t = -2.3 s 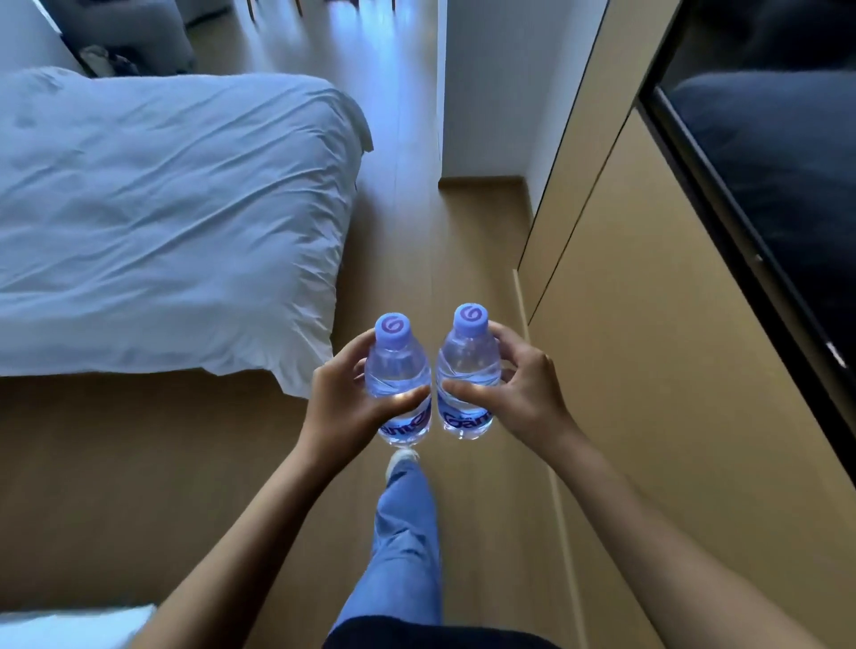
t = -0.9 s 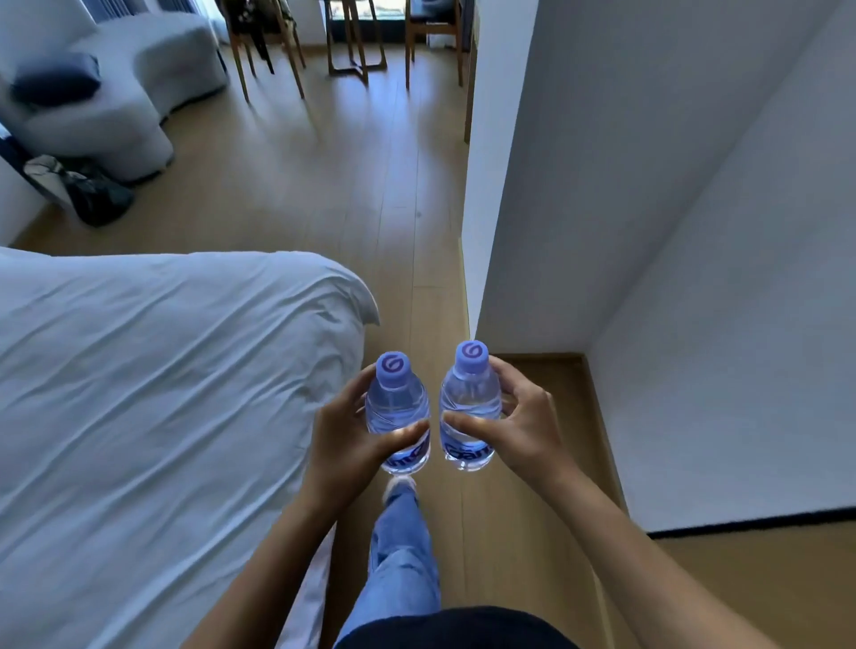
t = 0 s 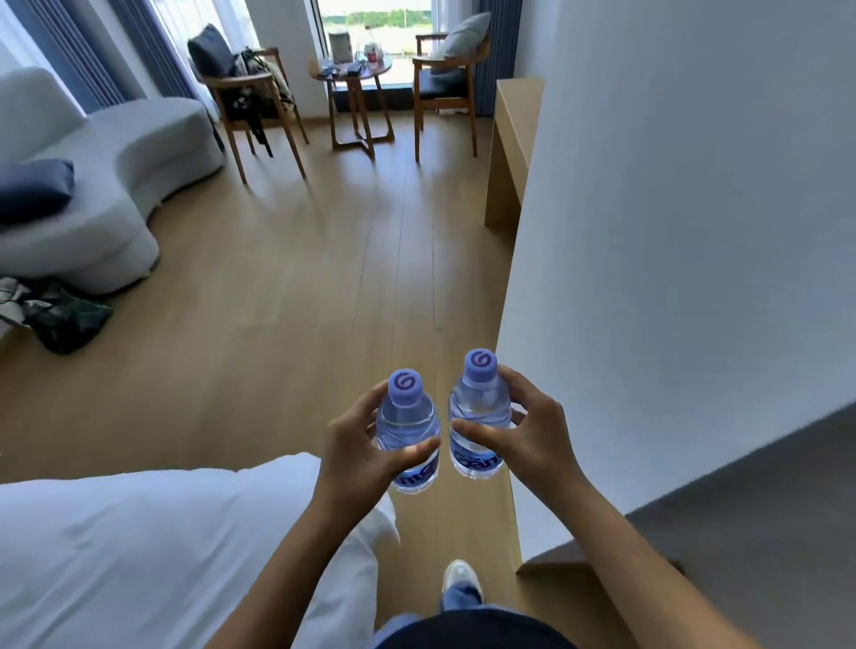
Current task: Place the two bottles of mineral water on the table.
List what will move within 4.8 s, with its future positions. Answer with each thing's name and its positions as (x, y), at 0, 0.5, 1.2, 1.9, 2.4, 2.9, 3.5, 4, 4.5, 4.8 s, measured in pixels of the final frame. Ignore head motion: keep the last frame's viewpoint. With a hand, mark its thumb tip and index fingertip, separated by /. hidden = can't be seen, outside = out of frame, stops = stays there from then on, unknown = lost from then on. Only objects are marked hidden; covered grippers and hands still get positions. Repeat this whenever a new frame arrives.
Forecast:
clear water bottle with blue cap: (408, 432) (408, 228) (434, 95) (463, 43) (475, 18) (514, 15) (538, 32) (540, 36) (538, 31) (536, 15)
clear water bottle with blue cap: (479, 413) (452, 243) (467, 125) (492, 73) (499, 47) (536, 47) (558, 68) (556, 76) stops
left hand: (439, 442)/(408, 384) (425, 234)/(412, 203) (444, 106)/(442, 79) (470, 53)/(471, 36) (480, 30)/(485, 12) (517, 28)/(516, 14) (538, 44)/(540, 36) (538, 49)/(543, 43) (539, 44)/(552, 36) (542, 27)/(555, 18)
right hand: (453, 423)/(478, 369) (430, 222)/(448, 194) (451, 102)/(465, 87) (478, 49)/(492, 38) (486, 23)/(501, 16) (525, 24)/(538, 19) (550, 45)/(564, 39) (547, 56)/(561, 46) (545, 46)/(569, 45) (538, 29)/(559, 27)

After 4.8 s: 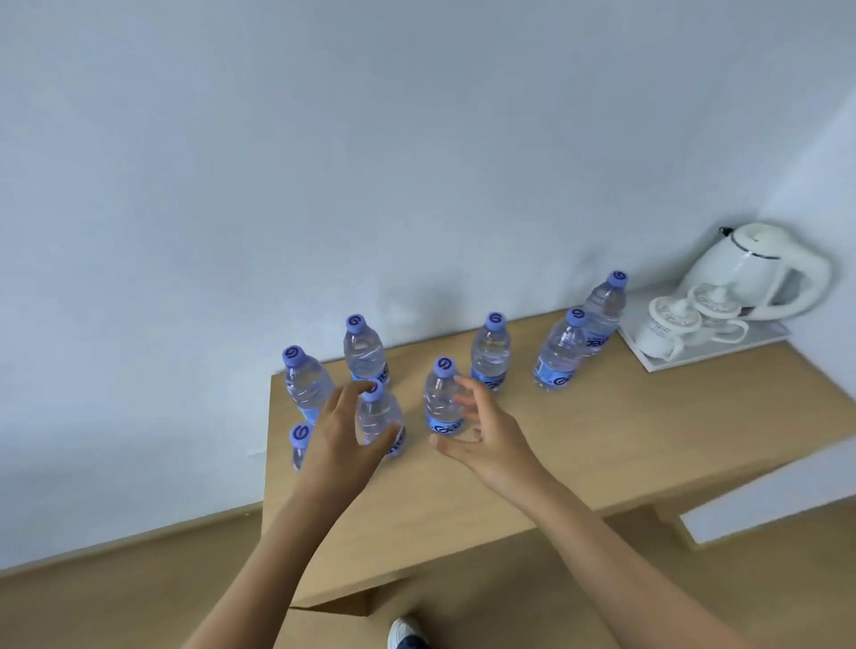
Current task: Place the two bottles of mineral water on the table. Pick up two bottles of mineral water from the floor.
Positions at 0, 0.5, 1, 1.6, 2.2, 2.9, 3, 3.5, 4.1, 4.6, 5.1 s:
left hand: (392, 429)/(373, 390) outside/(844, 523) outside outside outside outside outside outside outside outside outside
right hand: (430, 439)/(452, 378) outside outside outside outside outside outside outside outside outside outside

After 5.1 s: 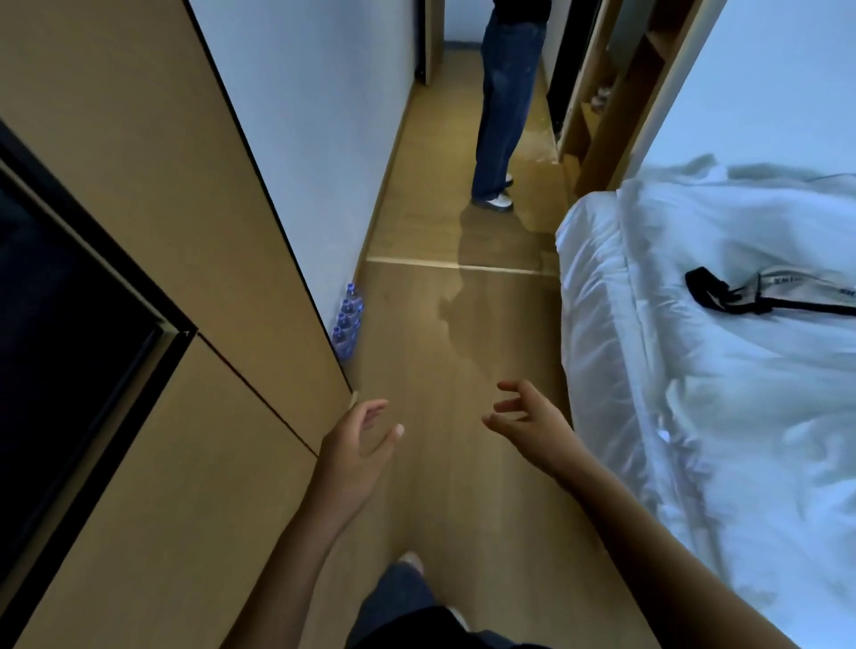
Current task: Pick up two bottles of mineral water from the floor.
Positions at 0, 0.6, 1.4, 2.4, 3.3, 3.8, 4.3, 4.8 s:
clear water bottle with blue cap: hidden (355, 302) (355, 302) (355, 302) (355, 302) (354, 300) (356, 300) (351, 277)
left hand: (401, 427)/(393, 400) (385, 218)/(378, 209) (396, 154)/(389, 152) (362, 209)/(353, 217) (359, 296)/(346, 299) (357, 302)/(345, 301) (361, 301)/(350, 298) (353, 276)/(341, 282)
right hand: (481, 411)/(494, 382) (431, 222)/(441, 213) (422, 133)/(420, 130) (371, 167)/(361, 167) (370, 286)/(359, 281) (359, 300)/(349, 294) (361, 300)/(351, 294) (354, 276)/(342, 269)

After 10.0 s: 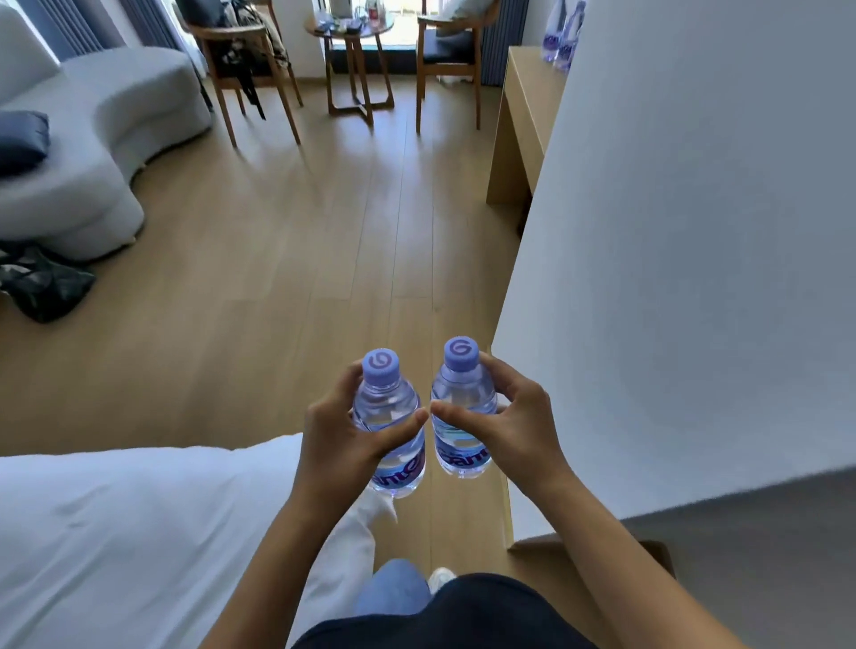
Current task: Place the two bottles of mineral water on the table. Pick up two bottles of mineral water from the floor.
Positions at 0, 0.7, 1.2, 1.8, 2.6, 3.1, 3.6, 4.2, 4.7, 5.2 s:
clear water bottle with blue cap: (389, 423) (378, 142) (425, 50) (475, 12) (548, 16) (564, 32) (569, 34) (563, 37) (563, 37) hidden
clear water bottle with blue cap: (463, 407) (420, 149) (456, 62) (500, 14) (569, 27) (582, 44) (581, 48) (579, 52) (579, 52) hidden
left hand: (426, 419)/(395, 368) (397, 142)/(386, 116) (441, 48)/(434, 30) (487, 17)/outside (553, 25)/(552, 7) (568, 40)/(568, 25) (569, 43)/(574, 28) (568, 20)/(583, 5) (549, 38)/(568, 38) (486, 103)/(503, 113)
right hand: (437, 401)/(452, 356) (403, 134)/(422, 126) (442, 50)/(459, 44) (490, 4)/outside (560, 19)/(577, 17) (573, 39)/(589, 32) (573, 42)/(589, 39) (575, 36)/(598, 40) (546, 57)/(559, 58) (466, 122)/(469, 133)

